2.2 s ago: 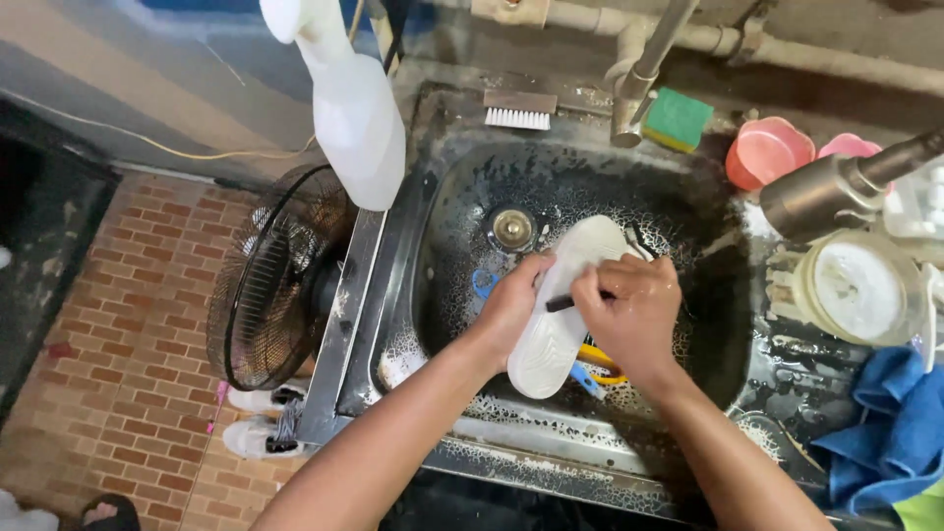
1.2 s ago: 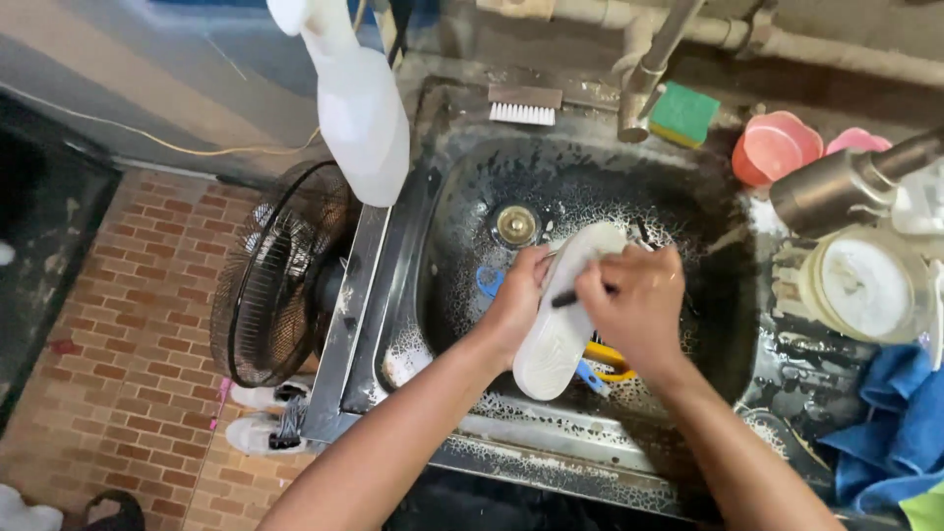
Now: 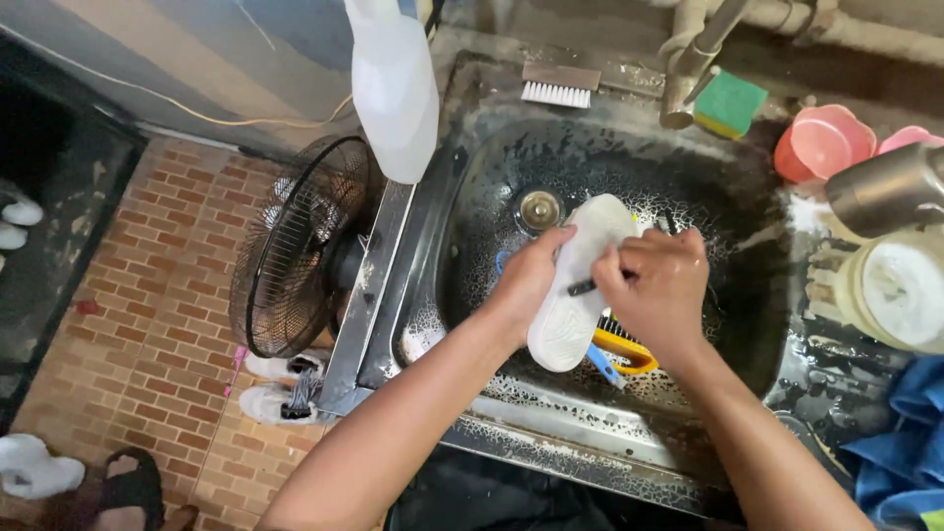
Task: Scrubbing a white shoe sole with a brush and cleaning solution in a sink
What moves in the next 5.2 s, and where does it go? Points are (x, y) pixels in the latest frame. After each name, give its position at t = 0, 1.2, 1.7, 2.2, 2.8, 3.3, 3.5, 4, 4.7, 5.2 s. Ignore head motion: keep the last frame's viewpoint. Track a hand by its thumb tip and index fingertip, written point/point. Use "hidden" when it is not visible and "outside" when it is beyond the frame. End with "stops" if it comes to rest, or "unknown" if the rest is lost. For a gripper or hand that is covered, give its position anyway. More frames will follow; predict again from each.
white shoe: (575, 280) (571, 278) (572, 275) (584, 288) (587, 310) (602, 283) (607, 282) (596, 276) (616, 286) (623, 282)
small black scrubbing brush: (588, 285) (559, 353) (558, 350) (588, 305) (600, 299) (657, 238) (669, 238) (636, 270) (667, 226) (704, 218)
left hand: (588, 221)/(593, 247) (572, 222)/(585, 246) (571, 220)/(585, 244) (587, 236)/(598, 254) (570, 229)/(603, 248) (612, 221)/(620, 251) (617, 224)/(625, 251) (590, 214)/(606, 241) (614, 228)/(631, 243) (617, 236)/(643, 245)
right hand: (610, 245)/(627, 298) (563, 306)/(594, 354) (566, 303)/(593, 349) (603, 267)/(627, 307) (617, 259)/(639, 308) (691, 216)/(702, 258) (701, 221)/(707, 259) (661, 242)/(675, 284) (699, 205)/(696, 245) (741, 201)/(739, 250)

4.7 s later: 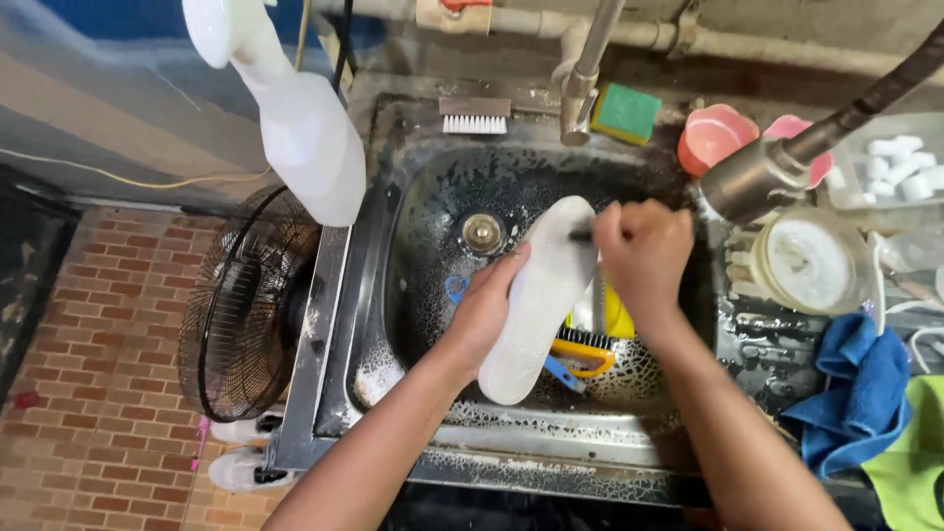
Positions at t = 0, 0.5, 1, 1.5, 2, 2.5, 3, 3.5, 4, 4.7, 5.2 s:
white shoe: (540, 299) (547, 294) (572, 301) (566, 312) (543, 305) (534, 317) (538, 318) (526, 304) (521, 286) (496, 271) (475, 262)
small black scrubbing brush: (587, 235) (617, 223) (648, 219) (618, 237) (577, 269) (543, 312) (565, 266) (547, 288) (501, 365) (534, 341) (530, 351)
left hand: (525, 246)/(550, 256) (533, 252)/(561, 257) (562, 262)/(595, 277) (556, 269)/(584, 289) (510, 250)/(552, 268) (488, 243)/(549, 259) (472, 232)/(548, 257) (474, 225)/(539, 246) (510, 241)/(533, 256) (477, 228)/(496, 229) (438, 223)/(462, 224)
right hand: (611, 212)/(616, 249) (645, 204)/(651, 248) (683, 188)/(686, 242) (652, 210)/(659, 259) (594, 236)/(612, 280) (558, 271)/(585, 318) (582, 237)/(608, 276) (556, 249)/(586, 292) (497, 318)/(537, 347) (541, 293)/(579, 331) (547, 303)/(574, 351)

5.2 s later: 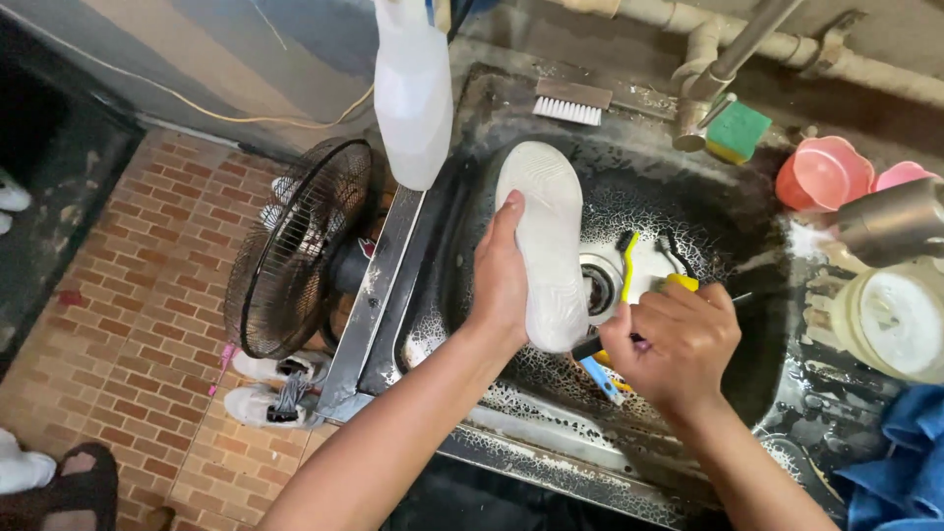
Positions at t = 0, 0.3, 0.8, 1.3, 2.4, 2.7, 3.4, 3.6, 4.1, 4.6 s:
white shoe: (547, 245) (549, 246) (562, 255) (597, 285) (622, 281) (620, 276) (623, 286) (618, 284) (616, 285) (635, 285)
small black scrubbing brush: (593, 345) (572, 354) (601, 322) (648, 280) (671, 252) (853, 163) (695, 235) (663, 239) (670, 229) (727, 223)
left hand: (521, 197)/(538, 204) (524, 194)/(541, 201) (536, 203)/(553, 212) (602, 226)/(612, 244) (643, 234)/(654, 246) (623, 233)/(625, 222) (613, 227)/(639, 233) (612, 224)/(640, 235) (600, 227)/(616, 246) (631, 244)/(668, 257)
right hand: (623, 299)/(638, 353) (600, 311)/(621, 362) (631, 280)/(646, 336) (677, 252)/(692, 293) (702, 230)/(707, 272) (881, 211)/(904, 176) (728, 216)/(718, 256) (699, 222)/(699, 260) (707, 213)/(701, 247) (768, 204)/(756, 251)

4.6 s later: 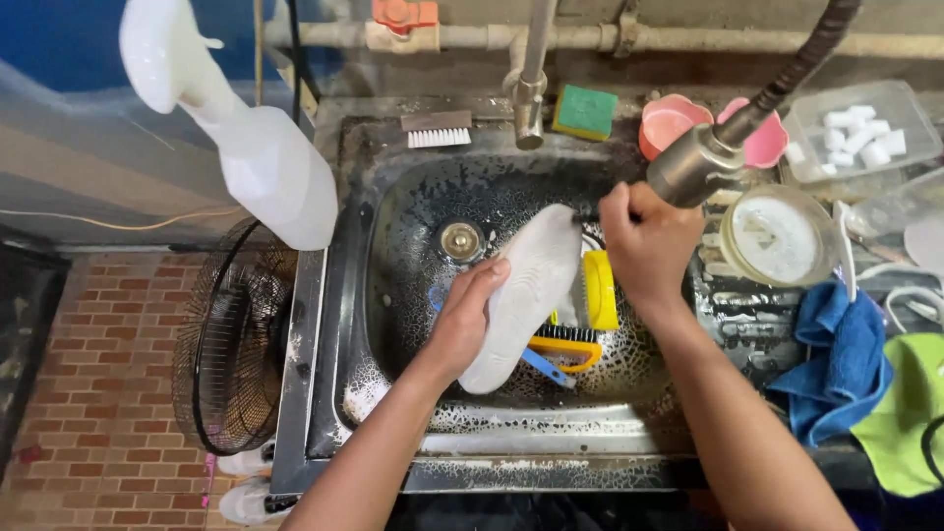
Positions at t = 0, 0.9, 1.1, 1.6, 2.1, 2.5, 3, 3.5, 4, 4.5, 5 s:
white shoe: (522, 298) (538, 287) (540, 286) (521, 296) (523, 301) (525, 299) (536, 282) (514, 307) (519, 305) (518, 307) (509, 303)
small black scrubbing brush: (592, 217) (571, 250) (573, 249) (592, 227) (596, 229) (615, 224) (582, 226) (576, 224) (574, 219) (574, 219) (538, 251)
left hand: (504, 264)/(546, 263) (528, 290)/(546, 288) (524, 284)/(547, 282) (495, 265)/(538, 273) (501, 269)/(532, 289) (510, 275)/(535, 298) (528, 280)/(542, 290) (498, 266)/(534, 271) (500, 264)/(543, 269) (499, 270)/(542, 276) (492, 262)/(526, 263)
right hand: (619, 191)/(623, 235) (596, 216)/(612, 266) (591, 221)/(619, 260) (625, 191)/(625, 240) (626, 193)/(626, 242) (643, 188)/(640, 242) (615, 193)/(614, 244) (603, 200)/(612, 237) (595, 197)/(605, 239) (594, 198)/(604, 241) (557, 217)/(573, 263)

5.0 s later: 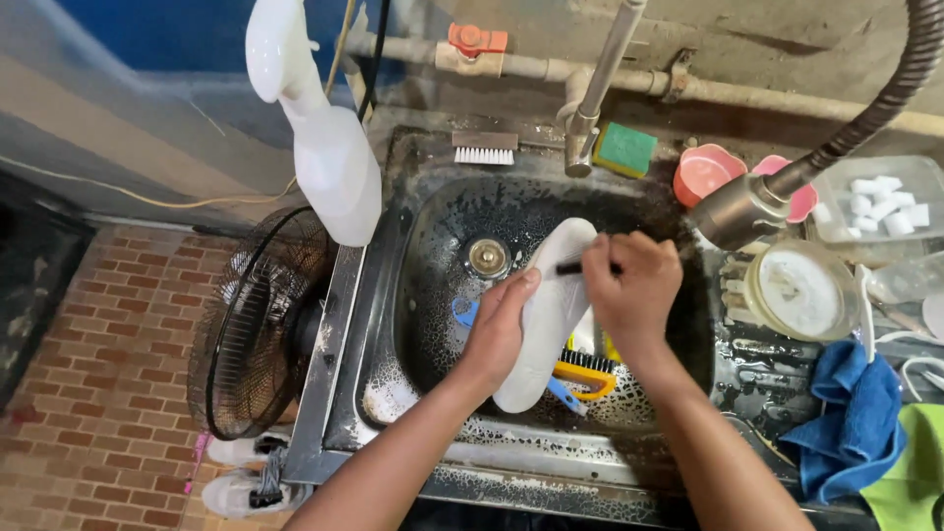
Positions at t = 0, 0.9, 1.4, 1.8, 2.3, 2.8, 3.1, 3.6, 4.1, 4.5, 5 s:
white shoe: (546, 314) (537, 309) (532, 310) (545, 328) (538, 334) (536, 319) (526, 315) (524, 310) (539, 320) (532, 312) (531, 312)
small black scrubbing brush: (574, 268) (588, 254) (559, 313) (575, 273) (554, 308) (521, 363) (521, 368) (565, 301) (599, 262) (572, 272) (575, 266)
left hand: (535, 273)/(566, 278) (510, 256)/(539, 273) (510, 256)/(537, 276) (531, 264)/(552, 283) (535, 277)/(559, 294) (530, 279)/(546, 281) (520, 274)/(532, 276) (513, 252)/(537, 269) (526, 265)/(540, 280) (517, 261)/(533, 274) (520, 260)/(538, 266)
right hand: (596, 238)/(607, 284) (611, 232)/(615, 265) (578, 278)/(597, 315) (599, 245)/(612, 286) (569, 272)/(595, 309) (522, 318)/(557, 353) (523, 323)/(557, 353) (581, 264)/(605, 304) (625, 236)/(637, 276) (595, 249)/(602, 284) (602, 245)/(610, 281)

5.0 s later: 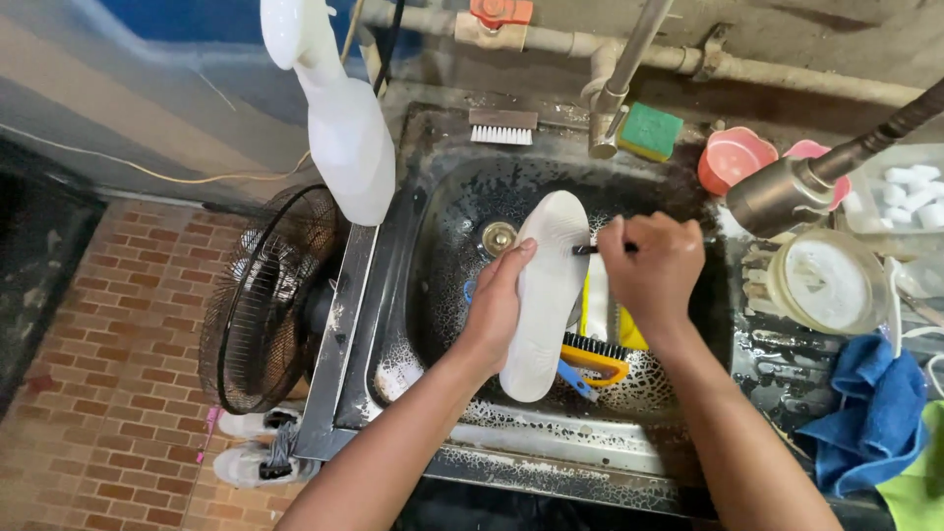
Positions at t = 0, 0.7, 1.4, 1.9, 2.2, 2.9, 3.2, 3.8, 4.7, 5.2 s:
white shoe: (544, 295) (550, 294) (560, 302) (562, 297) (560, 299) (574, 306) (576, 314) (560, 312) (545, 300) (542, 304)
small black scrubbing brush: (590, 249) (582, 254) (589, 254) (603, 237) (594, 246) (630, 225) (627, 230) (633, 251) (576, 295) (578, 262)
left hand: (534, 241)/(552, 249) (548, 247)/(564, 248) (532, 262)/(555, 260) (532, 266)/(551, 265) (531, 265)/(552, 263) (555, 267)/(574, 278) (569, 267)/(604, 281) (546, 245)/(573, 263) (529, 232)/(551, 251) (532, 234)/(553, 259)
right hand: (619, 228)/(626, 266) (607, 228)/(611, 272) (609, 228)/(619, 271) (629, 217)/(629, 259) (618, 226)/(615, 277) (662, 208)/(662, 257) (655, 215)/(657, 262) (663, 217)/(669, 274) (600, 260)/(618, 306) (604, 236)/(620, 275)

